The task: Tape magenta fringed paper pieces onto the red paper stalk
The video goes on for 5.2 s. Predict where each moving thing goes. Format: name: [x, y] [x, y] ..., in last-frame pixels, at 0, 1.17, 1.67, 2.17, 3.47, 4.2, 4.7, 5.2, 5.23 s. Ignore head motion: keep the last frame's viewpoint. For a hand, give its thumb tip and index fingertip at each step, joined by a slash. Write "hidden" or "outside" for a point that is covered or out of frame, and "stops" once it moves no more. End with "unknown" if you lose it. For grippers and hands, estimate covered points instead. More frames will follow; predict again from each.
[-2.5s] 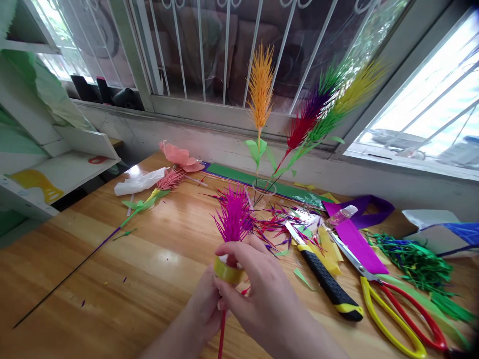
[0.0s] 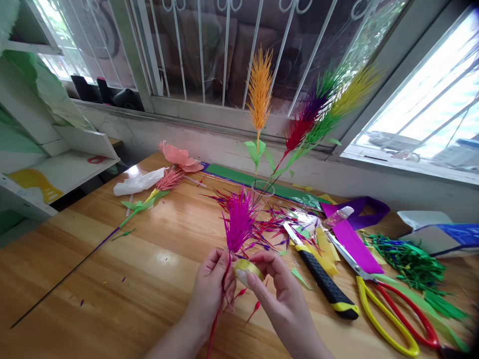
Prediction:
red paper stalk with magenta fringed head: [234, 242] [236, 241] [239, 242] [236, 215] [230, 237] [230, 234] [230, 236] [227, 233] [226, 235]
yellowish clear tape roll: [249, 271] [246, 274] [235, 275] [206, 246] [212, 248] [213, 248] [213, 248] [224, 273] [228, 276]
left hand: [228, 250]/[231, 262] [230, 253]/[230, 264] [238, 258]/[235, 262] [214, 246]/[227, 251] [227, 249]/[230, 263] [226, 250]/[228, 257] [227, 250]/[229, 257] [231, 253]/[233, 259] [229, 252]/[233, 261]
right hand: [250, 272]/[253, 261] [246, 280]/[251, 268] [234, 287]/[231, 276] [206, 255]/[200, 240] [237, 241]/[241, 246] [231, 239]/[231, 242] [239, 240]/[238, 235] [228, 286]/[212, 261] [230, 289]/[216, 263]

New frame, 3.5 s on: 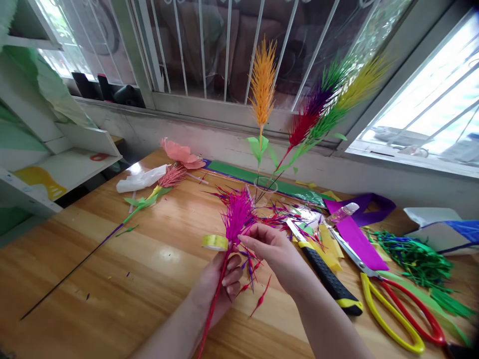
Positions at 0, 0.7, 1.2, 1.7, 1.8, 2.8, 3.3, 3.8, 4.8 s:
red paper stalk with magenta fringed head: [233, 233] [233, 230] [233, 232] [230, 229] [229, 231] [237, 241] stops
yellowish clear tape roll: [215, 243] [216, 244] [216, 244] [228, 268] [232, 272] [259, 266] [267, 271] [263, 280] [257, 277]
left hand: [230, 245]/[233, 259] [229, 245]/[231, 253] [230, 246]/[232, 252] [234, 248]/[236, 255] [233, 248]/[236, 257] [233, 250]/[239, 268] [240, 253]/[246, 268] [241, 250]/[241, 273] [238, 253]/[240, 269]
right hand: [240, 237]/[244, 242] [234, 235]/[235, 238] [242, 236]/[241, 231] [232, 281]/[216, 257] [234, 284]/[220, 258] [247, 263]/[238, 265] [253, 267]/[245, 260] [253, 276]/[251, 269] [252, 280]/[255, 269]

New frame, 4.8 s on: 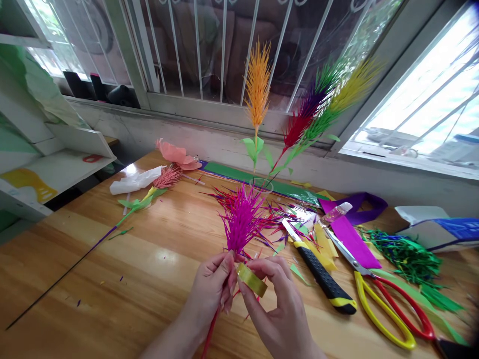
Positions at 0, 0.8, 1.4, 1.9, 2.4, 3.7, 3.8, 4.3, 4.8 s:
red paper stalk with magenta fringed head: [236, 242] [234, 241] [239, 242] [239, 242] [234, 214] [229, 238] stops
yellowish clear tape roll: [251, 279] [248, 274] [252, 273] [241, 277] [202, 251] [210, 249] stops
small magenta paper piece: hidden hidden hidden hidden hidden [269, 228] [271, 225] [232, 233] [232, 236]
left hand: [233, 255]/[235, 271] [230, 251]/[234, 267] [233, 252]/[234, 269] [236, 257]/[234, 264] [206, 242]/[230, 254] [222, 254]/[231, 256] [223, 253]/[230, 256] [228, 253]/[229, 267] [227, 254]/[226, 265]
right hand: [247, 283]/[249, 271] [251, 286]/[250, 274] [255, 282]/[256, 269] [240, 286]/[239, 276] [186, 262]/[193, 239] [272, 229]/[275, 234] [270, 226]/[273, 232] [233, 237]/[236, 240] [232, 239]/[234, 242]

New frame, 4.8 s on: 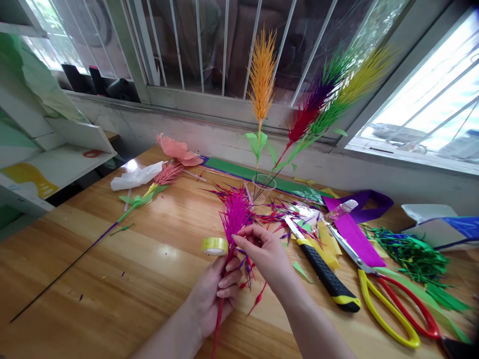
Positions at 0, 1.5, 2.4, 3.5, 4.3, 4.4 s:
red paper stalk with magenta fringed head: [232, 233] [234, 234] [242, 242] [243, 239] [235, 237] [236, 237]
yellowish clear tape roll: [215, 246] [221, 252] [253, 279] [253, 276] [249, 271] [249, 271]
left hand: [229, 250]/[228, 262] [237, 252]/[229, 273] [235, 251]/[230, 278] [237, 251]/[236, 274] [228, 246]/[230, 261] [230, 247]/[229, 261]
right hand: [234, 236]/[236, 239] [244, 248]/[241, 231] [253, 287]/[252, 270] [253, 288]/[252, 269] [249, 282]/[245, 263] [249, 282]/[245, 264]

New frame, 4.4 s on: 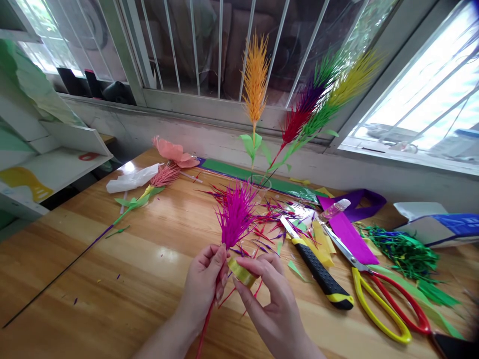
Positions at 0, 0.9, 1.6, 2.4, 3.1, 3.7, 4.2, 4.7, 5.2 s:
red paper stalk with magenta fringed head: [230, 237] hidden [226, 233] [226, 233] [224, 231] [225, 233] [225, 235] [225, 235] [223, 227]
yellowish clear tape roll: [242, 271] [211, 263] [206, 244] [205, 248] [204, 245] [205, 247] [205, 249] [206, 250] [223, 257]
small magenta paper piece: hidden hidden hidden [275, 211] [231, 231] [228, 230] [230, 234] hidden hidden
right hand: [242, 282]/[238, 264] [214, 263]/[202, 259] [292, 214]/[290, 211] [276, 212]/[276, 213] [230, 235]/[234, 238] [230, 233]/[233, 237] [233, 238]/[237, 236] [238, 241]/[239, 239] [218, 262]/[210, 251]

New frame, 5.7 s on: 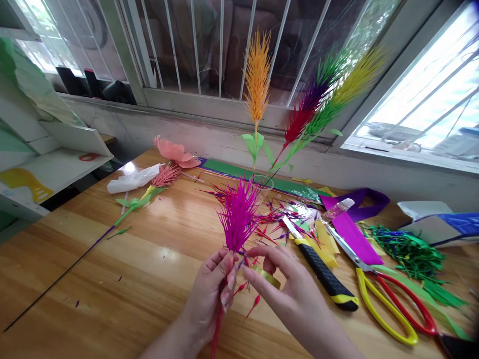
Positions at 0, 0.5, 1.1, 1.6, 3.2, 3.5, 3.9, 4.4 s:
red paper stalk with magenta fringed head: [235, 239] [236, 241] [239, 243] [240, 244] hidden [238, 219] [225, 232] [228, 235]
yellowish clear tape roll: [265, 278] [265, 271] [262, 269] [252, 273] [226, 265] [215, 255] [203, 244] [209, 246]
left hand: [233, 255]/[231, 267] [234, 255]/[233, 269] [234, 256]/[238, 281] [233, 253]/[232, 278] unknown
right hand: [249, 271]/[248, 259] [249, 259]/[242, 257] [245, 258]/[246, 259] [250, 270]/[253, 263] [213, 264]/[214, 265] [188, 268]/[197, 253] [232, 227]/[229, 213] [279, 197]/[280, 195]

